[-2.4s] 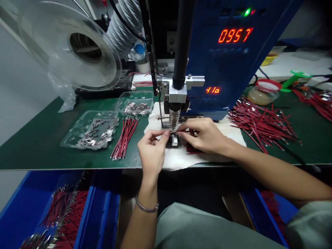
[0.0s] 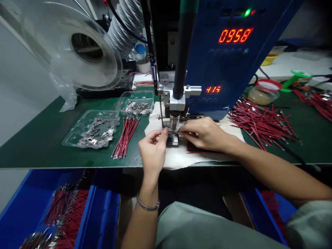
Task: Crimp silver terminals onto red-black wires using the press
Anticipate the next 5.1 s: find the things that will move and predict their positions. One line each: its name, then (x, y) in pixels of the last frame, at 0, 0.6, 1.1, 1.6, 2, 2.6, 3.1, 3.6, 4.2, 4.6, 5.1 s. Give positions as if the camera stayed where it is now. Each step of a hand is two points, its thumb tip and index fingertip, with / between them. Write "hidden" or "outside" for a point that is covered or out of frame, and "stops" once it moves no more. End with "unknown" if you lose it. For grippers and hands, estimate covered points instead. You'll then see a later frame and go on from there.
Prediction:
red-black wire: (184, 133) (185, 133) (185, 155) (127, 136) (128, 127) hidden hidden hidden hidden hidden hidden
silver terminal: (171, 133) (171, 133) (168, 151) hidden hidden hidden hidden hidden hidden hidden hidden
silver terminal: hidden hidden hidden hidden hidden hidden hidden hidden hidden (109, 122) (162, 125)
left hand: (169, 130)/(167, 134) (169, 130)/(167, 134) (187, 166)/(188, 162) (132, 140)/(131, 141) (131, 129)/(122, 135) (122, 153)/(107, 165) (116, 159)/(109, 164) (109, 161)/(104, 160) (108, 137)/(106, 135) (111, 127)/(109, 126) (165, 126)/(164, 127)
right hand: (183, 135)/(180, 135) (183, 134)/(180, 134) (183, 158)/(175, 160) (199, 143)/(197, 140) (206, 139)/(203, 138) (203, 139)/(200, 138) (201, 136)/(197, 136) (197, 133)/(193, 136) (200, 138)/(199, 139) (199, 136)/(196, 138) (196, 137)/(193, 139)

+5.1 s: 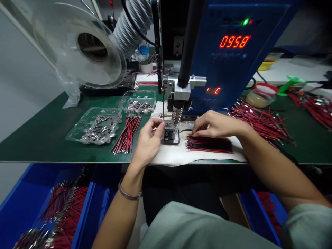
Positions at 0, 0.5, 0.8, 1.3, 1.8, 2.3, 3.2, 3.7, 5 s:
red-black wire: (199, 133) (187, 129) stops
silver terminal: (164, 122) (164, 123) (165, 120) (171, 126) (174, 129) stops
left hand: (167, 123)/(165, 125) (166, 124)/(168, 127) (165, 121)/(165, 124) (171, 126)/(170, 125) (173, 128)/(172, 127) (173, 127)/(168, 128) (172, 128)/(169, 131) stops
right hand: (196, 135)/(193, 137) (188, 131)/(185, 131) (185, 131)/(182, 131) (184, 131)/(181, 131) stops

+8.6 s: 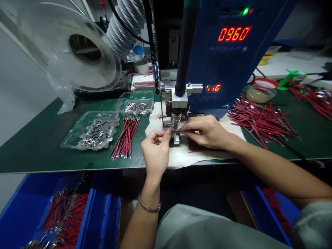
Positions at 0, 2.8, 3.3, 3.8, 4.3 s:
left hand: (171, 131)/(169, 136) (123, 166)/(105, 154) (115, 164)/(109, 157) (127, 156)/(120, 147) (101, 136)/(99, 131)

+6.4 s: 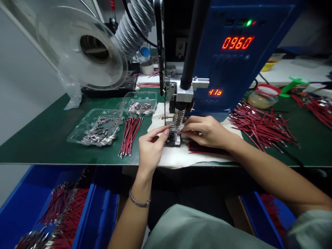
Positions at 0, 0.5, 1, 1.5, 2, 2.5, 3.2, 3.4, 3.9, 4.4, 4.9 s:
left hand: (169, 130)/(169, 126) (173, 130)/(170, 129) (174, 131)/(171, 130) (174, 131)/(171, 131) (175, 131)/(169, 130) (174, 131)/(171, 133) stops

